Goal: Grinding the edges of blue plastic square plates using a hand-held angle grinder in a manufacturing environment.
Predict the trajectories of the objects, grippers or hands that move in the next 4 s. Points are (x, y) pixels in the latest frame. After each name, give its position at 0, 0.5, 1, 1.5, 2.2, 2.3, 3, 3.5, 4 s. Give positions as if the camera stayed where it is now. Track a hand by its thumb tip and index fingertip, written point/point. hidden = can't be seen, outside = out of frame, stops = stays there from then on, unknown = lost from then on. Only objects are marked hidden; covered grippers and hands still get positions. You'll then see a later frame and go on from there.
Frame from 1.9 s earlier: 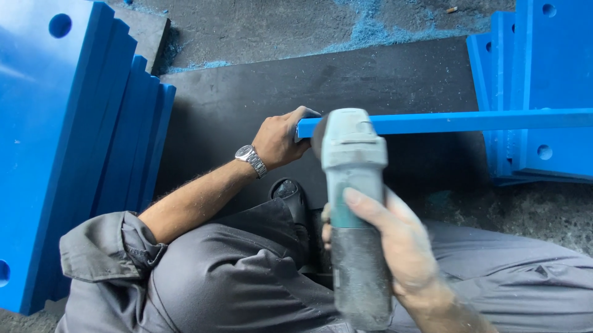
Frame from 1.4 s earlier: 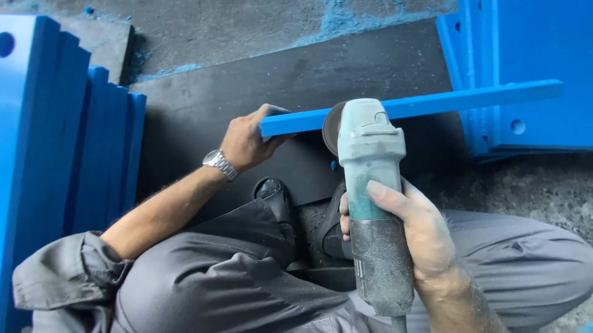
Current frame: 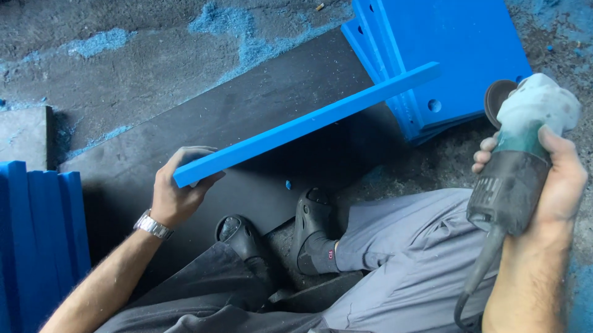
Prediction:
angle grinder: (521, 150) (494, 158) (491, 157) (480, 162) (475, 136) (473, 126) (328, 189) (287, 219) (379, 169)
blue plastic square plate: (310, 123) (249, 104) (283, 96) (283, 77) (293, 100) (294, 101) (302, 107) (330, 104) (310, 111)
left hand: (222, 176)/(210, 154) (180, 106)/(159, 80) (348, 24)/(321, 1) (218, 91)/(184, 62) (217, 144)/(201, 116) (219, 147)/(205, 119) (225, 158)/(215, 127) (240, 160)/(235, 124) (239, 158)/(233, 124)
right hand: (546, 136)/(504, 126) (519, 138)/(475, 137) (511, 136)/(470, 134) (496, 151)/(460, 140) (495, 129)/(447, 127) (490, 116)/(443, 114) (339, 197)/(309, 179) (288, 224)/(278, 201) (385, 158)/(350, 164)

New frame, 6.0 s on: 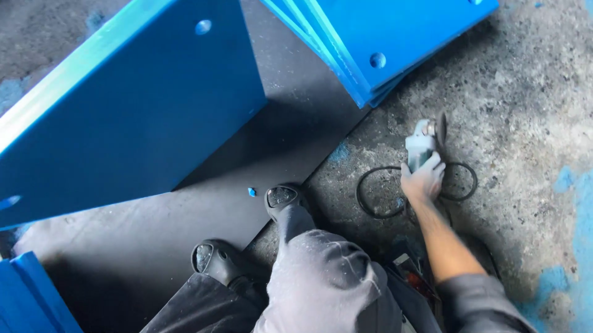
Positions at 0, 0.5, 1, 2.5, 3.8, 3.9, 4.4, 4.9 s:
angle grinder: (423, 153) (416, 149) (402, 144) stops
blue plastic square plate: hidden hidden (146, 123) (79, 161) (121, 144) (122, 148) (47, 230) (8, 254)
right hand: (402, 166)/(435, 153) (402, 168)/(431, 156) (374, 134)/(385, 124) (209, 32)/(195, 14) outside/(270, 11) outside/(272, 19) (194, 64)/(193, 113) (205, 198)/(211, 194)

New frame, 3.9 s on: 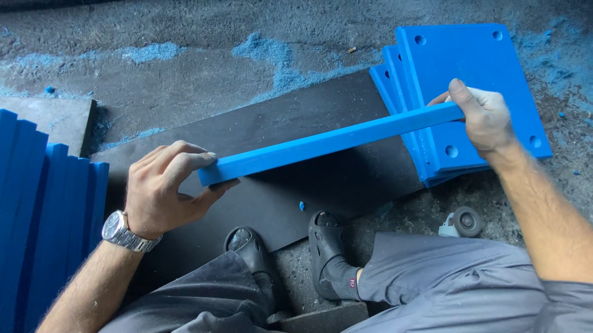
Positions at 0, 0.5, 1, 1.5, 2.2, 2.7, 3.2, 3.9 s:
blue plastic square plate: (338, 140) (295, 163) (208, 162) (215, 138) (4, 325) outside outside outside
left hand: (232, 183)/(212, 159) (237, 172)/(209, 129) (214, 183)/(190, 154) (181, 290)/(183, 236) outside outside outside (123, 230)/(106, 214)
right hand: (455, 86)/(442, 106) (423, 116)/(375, 139) (291, 200)/(291, 199) (310, 223)/(303, 219) (158, 151)/(173, 154) (35, 140)/(36, 109) (29, 173)/(31, 140) (392, 135)/(399, 125)

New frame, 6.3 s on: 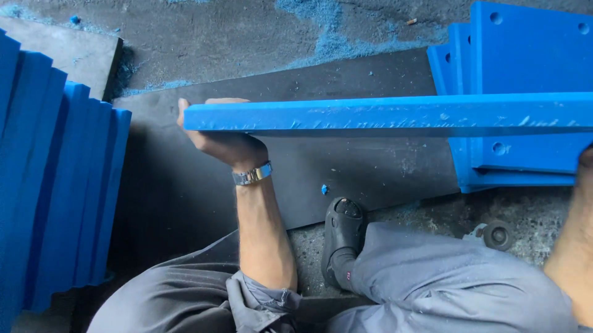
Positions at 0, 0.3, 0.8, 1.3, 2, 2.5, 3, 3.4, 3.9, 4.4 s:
angle grinder: (488, 239) (488, 239) (488, 239) (488, 239) (515, 251) outside outside (590, 194) (540, 199) (518, 199)
blue plastic square plate: (394, 116) (383, 134) (371, 140) (429, 124) (425, 131) (416, 132) (405, 132) (407, 134) (405, 138) (405, 139)
left hand: (178, 112)/(219, 103) (187, 127)/(219, 125) (459, 136)/(440, 98) (349, 109)/(326, 86) (362, 124)/(335, 98) (359, 131)/(336, 99) (356, 141)/(335, 115) (361, 148)/(336, 124) (359, 150)/(338, 124) (360, 150)/(340, 130)
right hand: outside/(570, 102) (560, 96)/(519, 118) (565, 101)/(519, 106) (449, 253)/(477, 261) (496, 244)/(529, 245) outside outside/(591, 182) (588, 199)/(576, 182) (542, 208)/(535, 186) (519, 209)/(515, 184)

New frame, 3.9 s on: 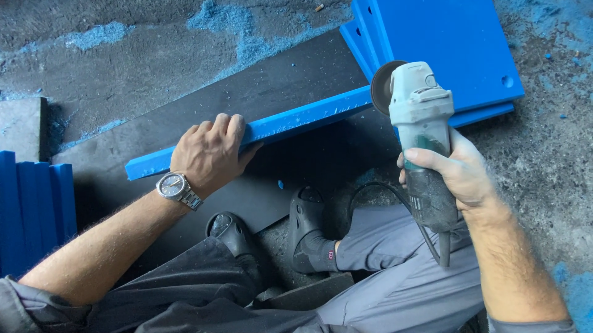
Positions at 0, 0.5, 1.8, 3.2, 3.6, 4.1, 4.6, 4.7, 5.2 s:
angle grinder: (423, 143) (403, 149) (350, 167) (228, 201) (292, 190) (290, 194) (230, 208) (248, 204) (220, 209)
blue plastic square plate: (273, 127) (275, 128) (282, 119) (275, 125) (264, 133) (258, 131) (271, 134) (275, 134) (266, 138)
left hand: (259, 148)/(232, 131) (260, 149)/(235, 136) (239, 146)/(217, 127) (187, 167)/(160, 152) stops
right hand: (414, 151)/(412, 134) (394, 158)/(395, 137) (343, 174)/(344, 156) (226, 214)/(235, 189) (285, 196)/(289, 174) (283, 202)/(283, 179) (221, 224)/(233, 197) (236, 215)/(246, 190) (212, 224)/(223, 198)

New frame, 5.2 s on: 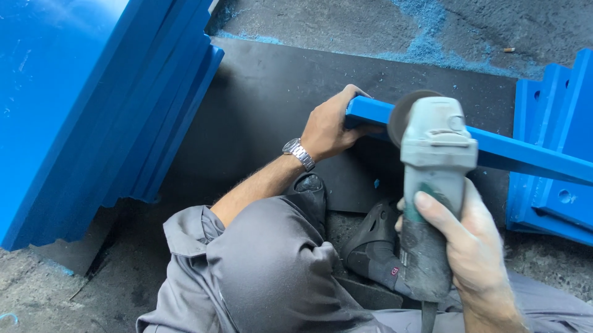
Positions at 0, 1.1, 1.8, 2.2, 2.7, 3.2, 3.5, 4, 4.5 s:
angle grinder: (434, 190) (566, 237) outside outside outside outside outside outside outside
blue plastic square plate: (486, 148) (483, 145) (468, 146) (450, 132) (517, 57) (437, 56) (447, 78) (480, 103) (453, 133)
left hand: (375, 130)/(364, 99) (373, 134)/(364, 109) (367, 135)/(363, 109) (357, 117)/(356, 90) (509, 14)/outside (586, 78)/outside (565, 100)/outside (408, 89)/(397, 45) (381, 129)/(382, 96)
right hand: (417, 198)/(417, 178) (581, 234)/(543, 215) outside outside outside outside outside outside outside

